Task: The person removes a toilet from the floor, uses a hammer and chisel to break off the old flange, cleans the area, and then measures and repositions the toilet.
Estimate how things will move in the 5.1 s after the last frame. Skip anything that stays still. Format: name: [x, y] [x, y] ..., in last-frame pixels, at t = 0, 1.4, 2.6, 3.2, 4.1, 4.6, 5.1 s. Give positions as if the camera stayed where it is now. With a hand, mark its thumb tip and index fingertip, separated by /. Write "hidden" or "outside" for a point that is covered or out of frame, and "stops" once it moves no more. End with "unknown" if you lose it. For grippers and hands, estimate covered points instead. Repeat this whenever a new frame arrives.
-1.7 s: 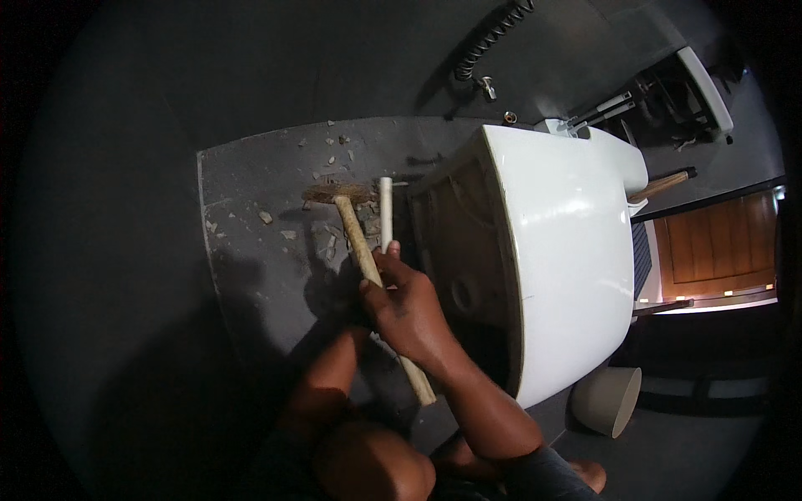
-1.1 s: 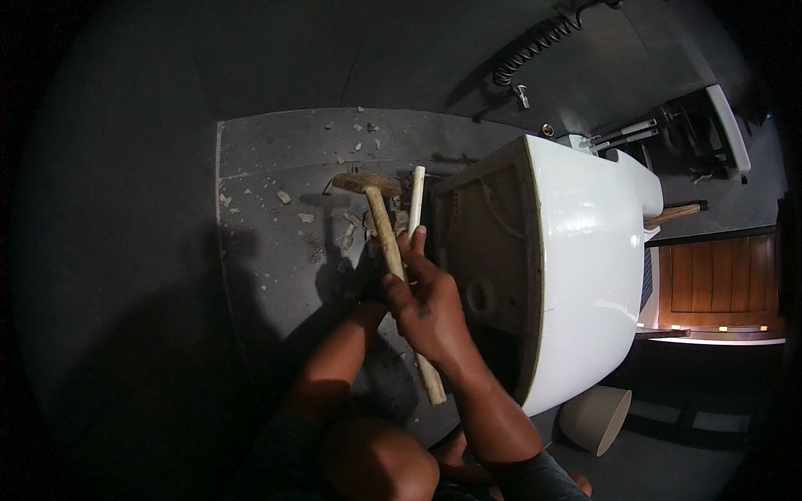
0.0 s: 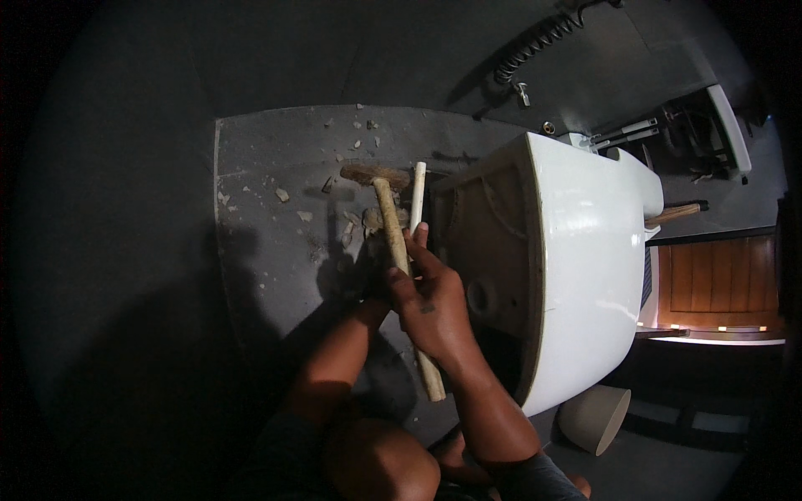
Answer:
wooden-handled hammer: [400, 257] [406, 279] [411, 294] [414, 308] [620, 374] [636, 369] [623, 369]
chisel with white pipe handle: [416, 210] [442, 227] [440, 224] [437, 221] [487, 213] [479, 238] [476, 236]
left hand: [422, 250]/[412, 230] [442, 222]/[453, 242] [443, 214]/[450, 237] [446, 215]/[450, 242] [487, 221]/[487, 252] [476, 249]/[473, 281] [466, 245]/[472, 279]
right hand: [399, 274]/[407, 246] [405, 305]/[408, 274] [416, 336]/[416, 297] [422, 377]/[424, 318] [611, 397]/[615, 376] [621, 399]/[628, 373] [616, 391]/[618, 368]

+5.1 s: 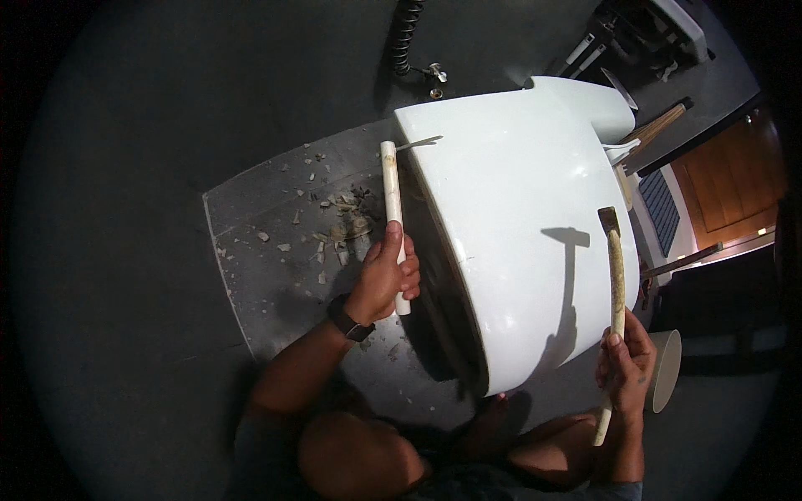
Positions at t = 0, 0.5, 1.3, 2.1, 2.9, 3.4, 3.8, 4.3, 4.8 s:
wooden-handled hammer: [618, 306] [618, 306] [626, 305] [614, 306] [558, 415] [503, 440] [468, 457] [474, 435] [469, 435]
chisel with white pipe handle: [393, 215] [427, 324] [369, 284] [372, 295] [410, 348] [417, 359] [415, 353] [414, 349] [412, 347]
left hand: [386, 226]/[406, 255] [425, 343]/[425, 363] [368, 310]/[392, 316] [366, 315]/[362, 317] [407, 359]/[394, 342] [406, 358]/[397, 344] [407, 356]/[395, 343] [403, 350]/[391, 344] [409, 353]/[388, 345]
right hand: [612, 333]/[615, 306] [612, 335]/[614, 307] [622, 335]/[625, 307] [606, 327]/[616, 304] [548, 435]/[574, 412] [515, 461]/[532, 428] [495, 469]/[492, 437] [491, 464]/[505, 430] [493, 455]/[505, 433]

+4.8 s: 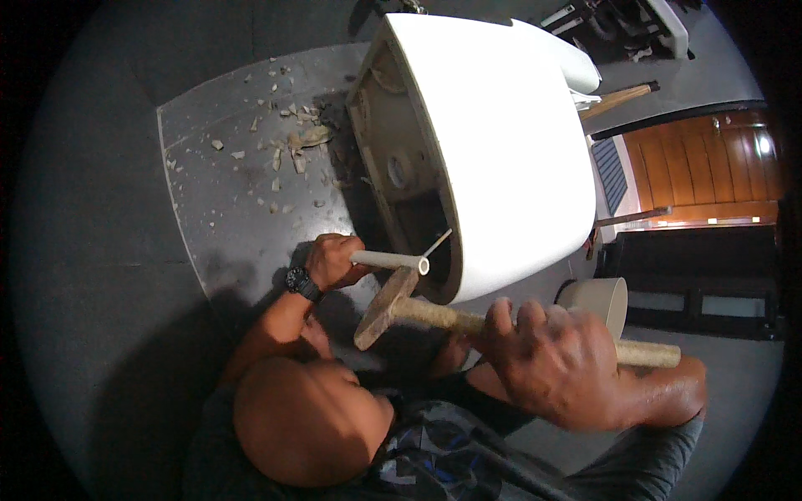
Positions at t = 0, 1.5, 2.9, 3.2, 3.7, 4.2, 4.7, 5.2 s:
wooden-handled hammer: [474, 326] [470, 338] [478, 350] [478, 350] [476, 342] [473, 344] [474, 304] [480, 316]
chisel with white pipe handle: [378, 259] [380, 266] [379, 270] [379, 268] [382, 270] [374, 257] [369, 251] [351, 231]
left hand: [375, 266]/[354, 257] [367, 267]/[355, 254] [359, 269]/[352, 257] [362, 269]/[353, 256] [363, 268]/[354, 258] [373, 268]/[352, 256] [369, 264]/[349, 252] [356, 245]/[333, 236]
right hand: [501, 346]/[511, 319] [500, 355]/[502, 332] [481, 375]/[504, 334] [481, 374]/[507, 336] [491, 362]/[510, 332] [479, 367]/[503, 325] [482, 338]/[511, 311] [485, 346]/[523, 320]

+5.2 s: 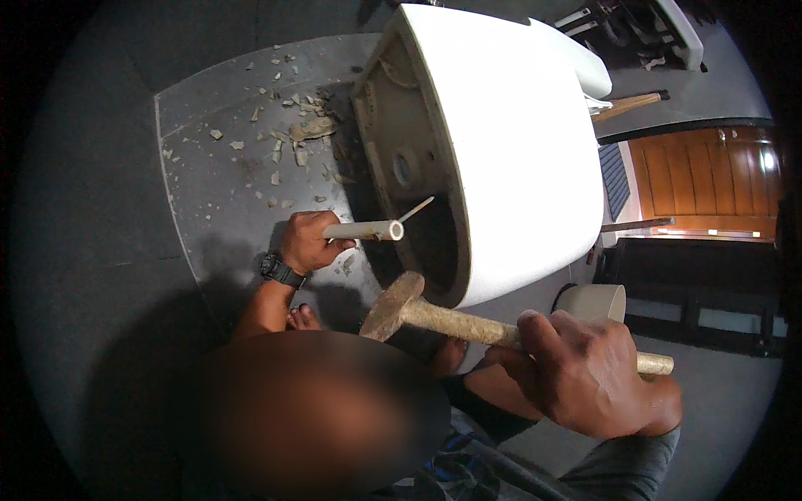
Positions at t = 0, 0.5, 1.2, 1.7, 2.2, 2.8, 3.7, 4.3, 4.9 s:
wooden-handled hammer: [491, 332] [488, 332] [486, 270] [485, 251] [478, 312] [479, 315] [465, 312] [494, 325] [491, 322]
chisel with white pipe handle: [353, 230] [376, 225] [369, 218] [368, 211] [362, 215] [378, 223] [381, 235] [373, 244] [387, 240]
left hand: [359, 245]/[334, 234] [375, 241]/[349, 227] [364, 243]/[356, 227] [361, 234]/[351, 224] [358, 236]/[346, 233] [375, 244]/[363, 243] [371, 252]/[361, 241] [376, 259]/[356, 241] [387, 255]/[361, 247]
right hand: [495, 364]/[535, 337] [494, 364]/[526, 337] [489, 315]/[529, 298] [486, 284]/[529, 275] [482, 354]/[523, 331] [490, 347]/[520, 327] [485, 330]/[517, 302] [496, 368]/[533, 341] [501, 350]/[528, 338]

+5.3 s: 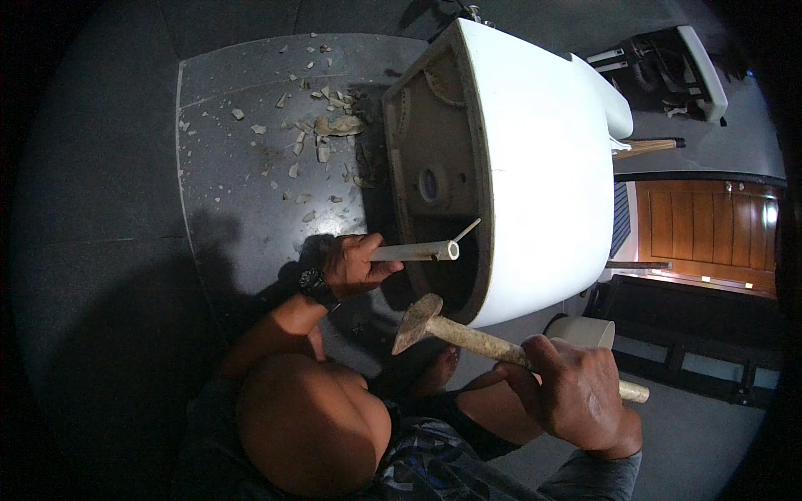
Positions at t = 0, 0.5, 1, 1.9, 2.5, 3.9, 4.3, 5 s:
wooden-handled hammer: [501, 349] [500, 323] [479, 359] [496, 348] [469, 368] [470, 352] [438, 349] [396, 311]
chisel with white pipe handle: [401, 252] [404, 251] [386, 236] [403, 248] [282, 167] [367, 248] stops
left hand: [403, 269]/[373, 256] [405, 266]/[374, 255] [389, 253]/[374, 242] [396, 258]/[373, 234] [299, 172]/[293, 191] [378, 251]/[373, 271] stops
right hand: [505, 381]/[533, 369] [498, 379]/[536, 343] [486, 396]/[518, 368] [503, 376]/[527, 358] [470, 387]/[479, 369] [472, 363]/[475, 352] [447, 370]/[449, 349] [403, 333]/[411, 330]

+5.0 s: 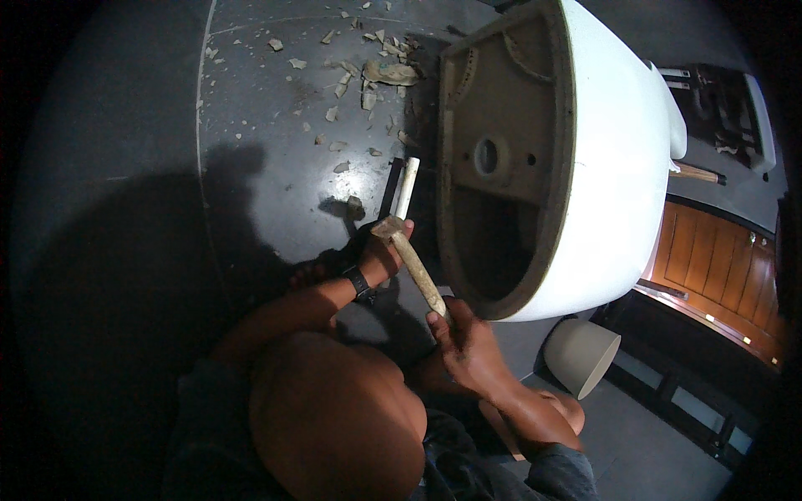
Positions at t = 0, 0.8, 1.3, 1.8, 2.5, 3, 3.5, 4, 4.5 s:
wooden-handled hammer: [430, 291] [405, 242] [402, 246] [397, 249] [402, 244] [417, 204] [417, 201] [424, 202] [414, 221]
chisel with white pipe handle: [402, 210] [401, 181] [402, 181] stops
left hand: [414, 223]/[402, 244] [410, 189]/[396, 211] [412, 188]/[397, 212] [411, 188]/[400, 210] [413, 189]/[398, 212] [421, 203]/[412, 211] [420, 219]/[416, 207] [419, 219]/[415, 204] [422, 191]/[410, 218]
right hand: [434, 317]/[441, 314] [409, 273]/[416, 270] [407, 275]/[413, 273] [402, 278]/[409, 276] [407, 273]/[413, 270] [417, 228]/[425, 224] [419, 225]/[426, 222] [422, 222]/[430, 226] [414, 241]/[423, 242]

